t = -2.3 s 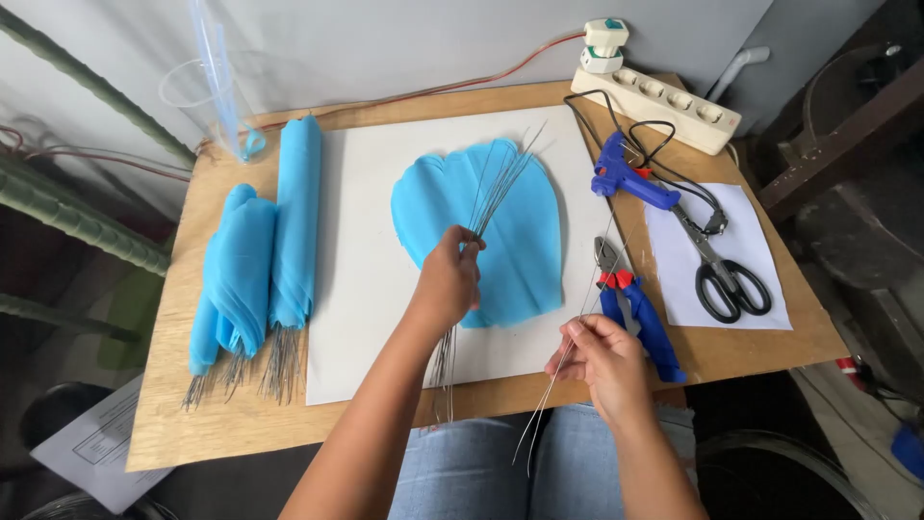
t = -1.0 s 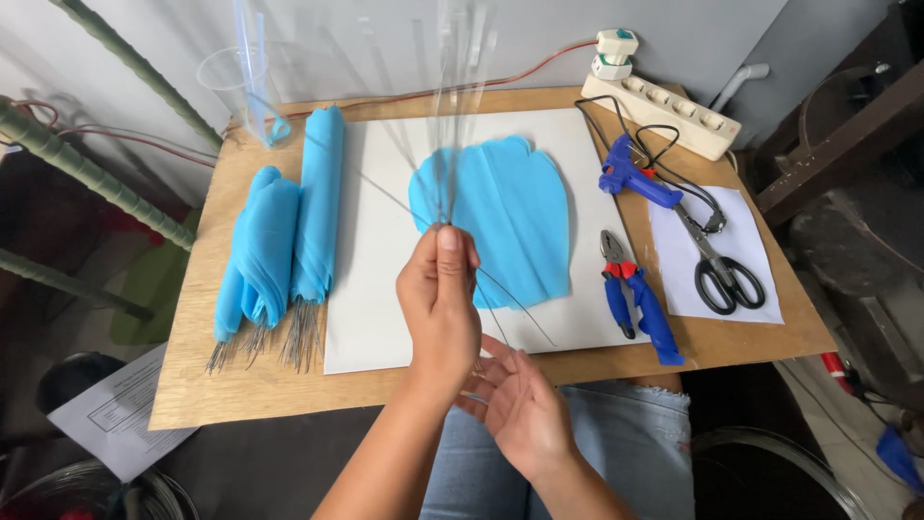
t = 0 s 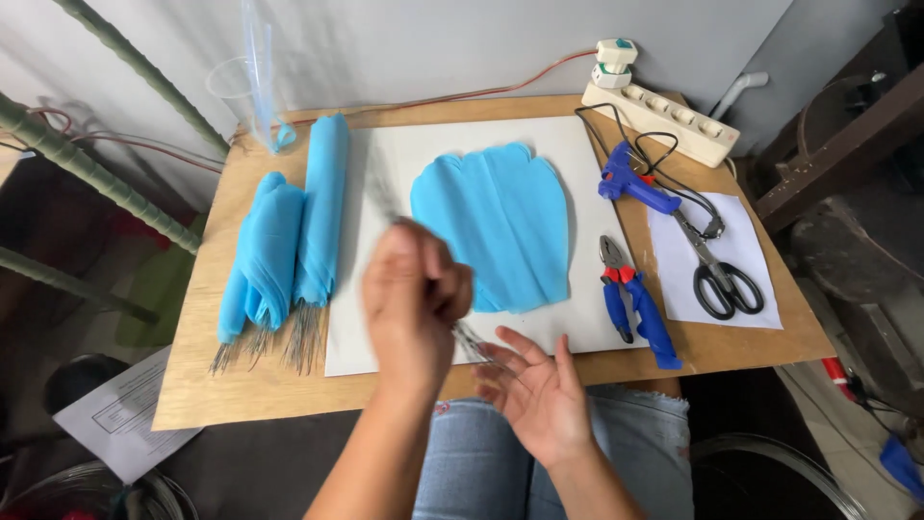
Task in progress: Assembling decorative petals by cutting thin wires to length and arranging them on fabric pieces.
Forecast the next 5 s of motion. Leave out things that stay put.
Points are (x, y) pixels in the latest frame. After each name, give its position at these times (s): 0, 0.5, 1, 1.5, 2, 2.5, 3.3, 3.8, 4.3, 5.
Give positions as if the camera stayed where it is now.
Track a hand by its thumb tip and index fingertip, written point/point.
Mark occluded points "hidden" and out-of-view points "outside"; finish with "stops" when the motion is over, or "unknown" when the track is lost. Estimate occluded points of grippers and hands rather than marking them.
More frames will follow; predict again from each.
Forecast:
bundle of thin cut wires: (426, 282) (525, 254) (527, 253) (621, 210) (564, 154) (570, 161) (584, 145) (520, 291) (508, 277) (500, 255)
left hand: (403, 239)/(429, 278) (518, 288)/(525, 331) (520, 296)/(539, 335) (557, 278)/(542, 297) (530, 269)/(529, 289) (525, 247)/(521, 281) (519, 254)/(556, 262) (514, 358)/(528, 367) (498, 341)/(520, 352) (486, 326)/(507, 343)
right hand: (562, 336)/(497, 331) (521, 337)/(513, 362) (535, 310)/(515, 326) (551, 217)/(561, 176) (517, 114)/(560, 181) (545, 69)/(569, 161) (536, 121)/(564, 196) (541, 246)/(515, 269) (509, 327)/(511, 335) (497, 315)/(503, 323)

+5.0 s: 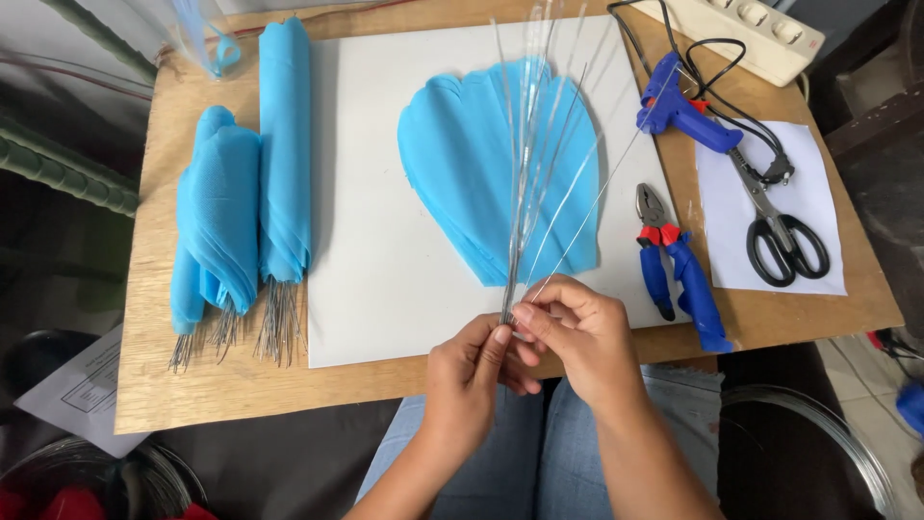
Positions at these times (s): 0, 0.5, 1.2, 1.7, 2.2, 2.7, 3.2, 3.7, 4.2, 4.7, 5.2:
bundle of thin cut wires: (520, 231) (417, 232) (479, 232) (408, 228) (400, 227) (444, 223) (362, 252) (410, 221) (445, 226) (418, 237) (363, 250)
left hand: (503, 326)/(528, 344) (439, 328)/(461, 348) (475, 341)/(491, 366) (408, 338)/(428, 356) (417, 338)/(442, 352) (447, 338)/(477, 344) (396, 316)/(419, 337) (427, 337)/(454, 352) (440, 342)/(471, 348) (431, 337)/(448, 357) (385, 319)/(410, 326)
right hand: (517, 311)/(524, 321) (529, 225)/(548, 208) (523, 243)/(525, 248) (712, 149)/(712, 143) (543, 176)/(542, 177) (446, 298)/(463, 306) (493, 240)/(497, 256) (492, 232)/(498, 215) (449, 297)/(454, 305) (448, 294)/(450, 302) (475, 266)/(477, 272)

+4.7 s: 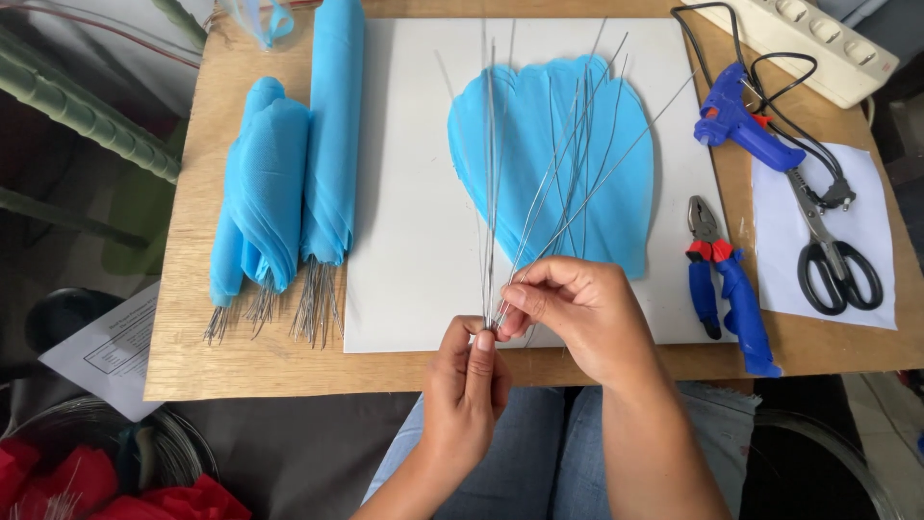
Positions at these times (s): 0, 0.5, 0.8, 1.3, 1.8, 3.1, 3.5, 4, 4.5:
bundle of thin cut wires: (489, 231) (431, 239) (423, 228) (530, 224) (479, 235) (569, 209) stops
left hand: (484, 334)/(497, 356) (435, 311)/(457, 321) (421, 321)/(441, 335) (487, 339)/(507, 350) (472, 327)/(485, 343) (450, 319)/(470, 333) (437, 316)/(459, 335) (483, 336)/(508, 356) (432, 344)/(456, 358)
right hand: (505, 292)/(506, 300) (535, 266)/(535, 272) (566, 225)/(565, 222) (506, 296)/(506, 304) (507, 289)/(500, 305) (571, 228)/(567, 238) (579, 205)/(580, 217) (502, 289)/(505, 301) (601, 206)/(600, 218)

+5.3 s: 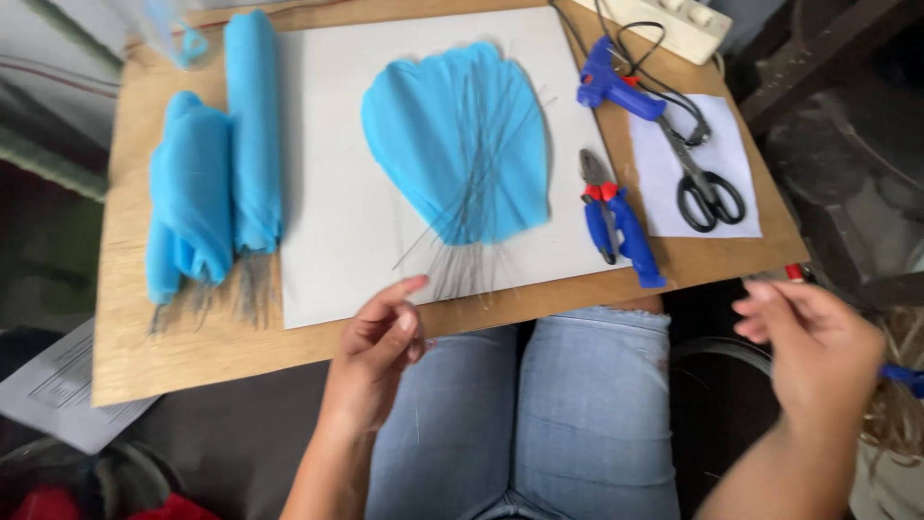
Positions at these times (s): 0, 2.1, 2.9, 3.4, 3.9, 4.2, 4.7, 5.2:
single cut wire: (409, 311) (379, 166) (455, 320) (458, 341) (459, 350) (483, 342) (528, 349) (533, 344)
long wire from coil: (751, 311) hidden (499, 374) (490, 396) (484, 386) (491, 380) (527, 334) (528, 324)
left hand: (412, 316)/(423, 280) (383, 192)/(364, 191) (453, 323)/(464, 315) (458, 340)/(463, 315) (458, 342)/(465, 323) (480, 347)/(488, 324) (536, 363)/(545, 344) (543, 359)/(551, 357)

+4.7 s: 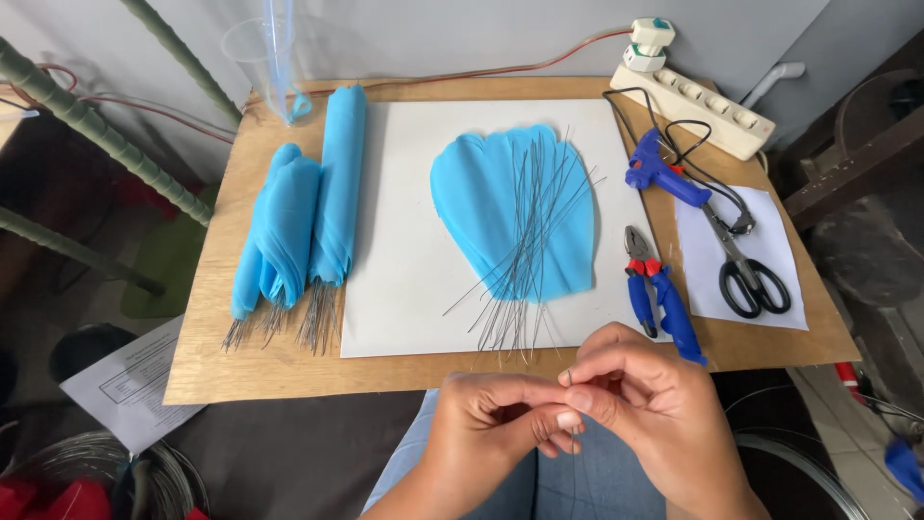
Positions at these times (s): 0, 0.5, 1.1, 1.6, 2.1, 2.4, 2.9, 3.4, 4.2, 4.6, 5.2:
single cut wire: (569, 404) (574, 400) (557, 396) (551, 397) (566, 388) (570, 363) (525, 354) (535, 355) (570, 294) (503, 303) (457, 297)
long wire from coil: (569, 390) (571, 381) (575, 432) (565, 427) (572, 412) (576, 405) (564, 424) (560, 426) (572, 407) (570, 426) (552, 424)
left hand: (575, 418)/(584, 402) (583, 415)/(590, 415) (551, 375)/(552, 367) (546, 379)/(545, 370) (559, 394)/(565, 391) (577, 424)/(578, 424) (540, 381)/(542, 382) (550, 383)/(550, 383) (578, 437)/(580, 438) (552, 399)/(552, 402) (525, 381)/(524, 380)
right hand: (572, 391)/(572, 387) (570, 383)/(577, 378) (582, 418)/(581, 408) (561, 434)/(566, 429) (563, 395)/(566, 394) (565, 367)/(570, 366) (572, 418)/(573, 416) (559, 435)/(566, 449) (568, 395)/(570, 401) (574, 417)/(573, 395) (557, 451)/(561, 441)

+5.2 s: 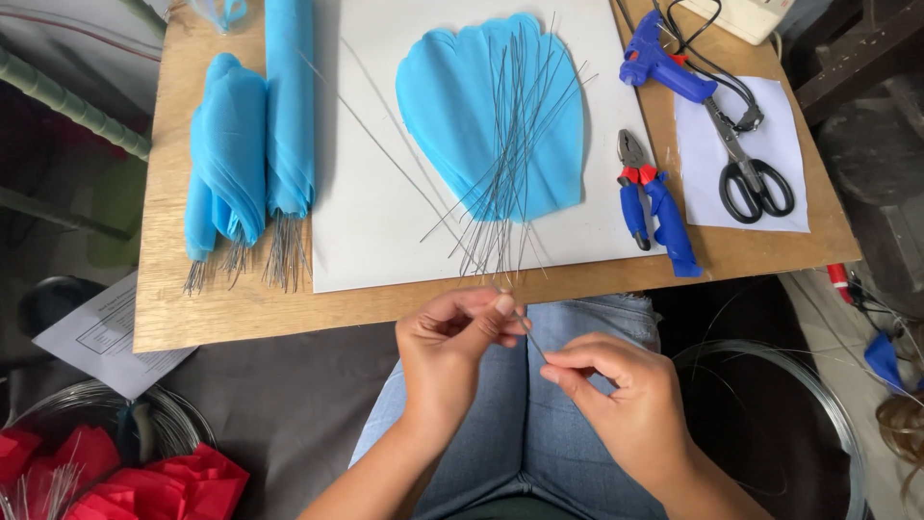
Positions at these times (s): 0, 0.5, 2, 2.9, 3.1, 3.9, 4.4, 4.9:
blue and red pliers: (648, 196) (648, 196) (669, 174) (614, 366) (612, 365) (599, 349) (600, 358) (611, 364)
single cut wire: (426, 217) (477, 361) (525, 352) (547, 349) (570, 364) (599, 376) (609, 383) (614, 384)
long wire from coil: (537, 347) (557, 371) (625, 328) (642, 315) (659, 338) (657, 354) (659, 360) (668, 357)
left hand: (506, 304)/(506, 303) (497, 381)/(491, 396) (548, 352)/(566, 354) (564, 351)/(587, 353) (586, 364)/(609, 366) (603, 376)/(630, 374) (613, 385)/(634, 384) (619, 387)/(639, 382)
right hand: (543, 373)/(547, 363) (584, 385)/(587, 390) (666, 204)/(680, 199) (646, 409)/(615, 396) (646, 415)/(614, 377) (641, 391)/(608, 367) (641, 401)/(612, 372) (643, 401)/(622, 390)

